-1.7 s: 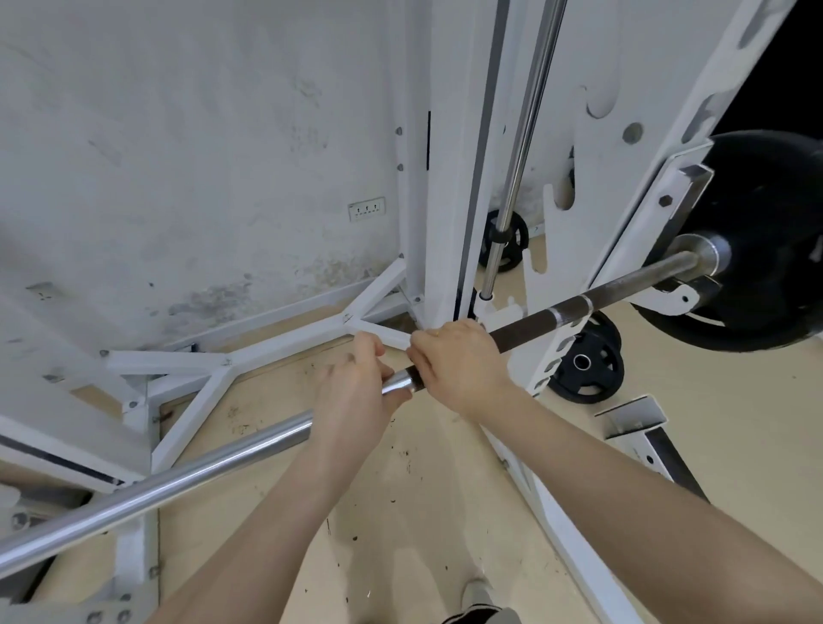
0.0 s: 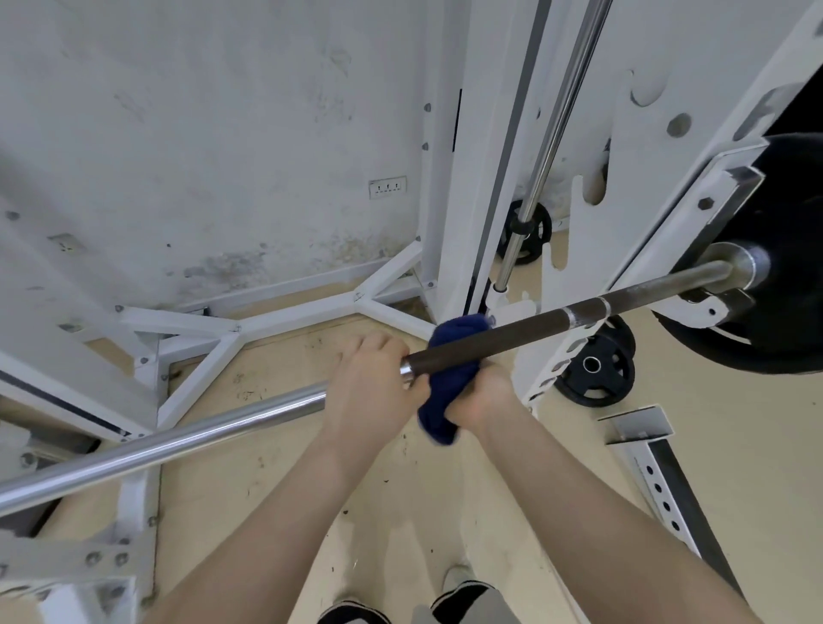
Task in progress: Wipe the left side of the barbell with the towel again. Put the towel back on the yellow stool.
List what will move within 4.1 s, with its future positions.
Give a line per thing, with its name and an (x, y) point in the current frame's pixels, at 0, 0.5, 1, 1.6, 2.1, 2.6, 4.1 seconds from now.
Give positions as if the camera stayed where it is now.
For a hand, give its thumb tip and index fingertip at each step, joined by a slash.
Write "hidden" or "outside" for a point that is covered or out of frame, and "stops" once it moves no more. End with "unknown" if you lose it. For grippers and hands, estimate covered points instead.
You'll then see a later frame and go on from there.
blue towel: hidden hidden (600, 360) (615, 357) (469, 497) outside outside
left hand: (419, 367)/(409, 354) (532, 331)/(535, 304) (539, 323)/(540, 303) (544, 321)/(544, 297) (452, 500)/(445, 482) outside outside

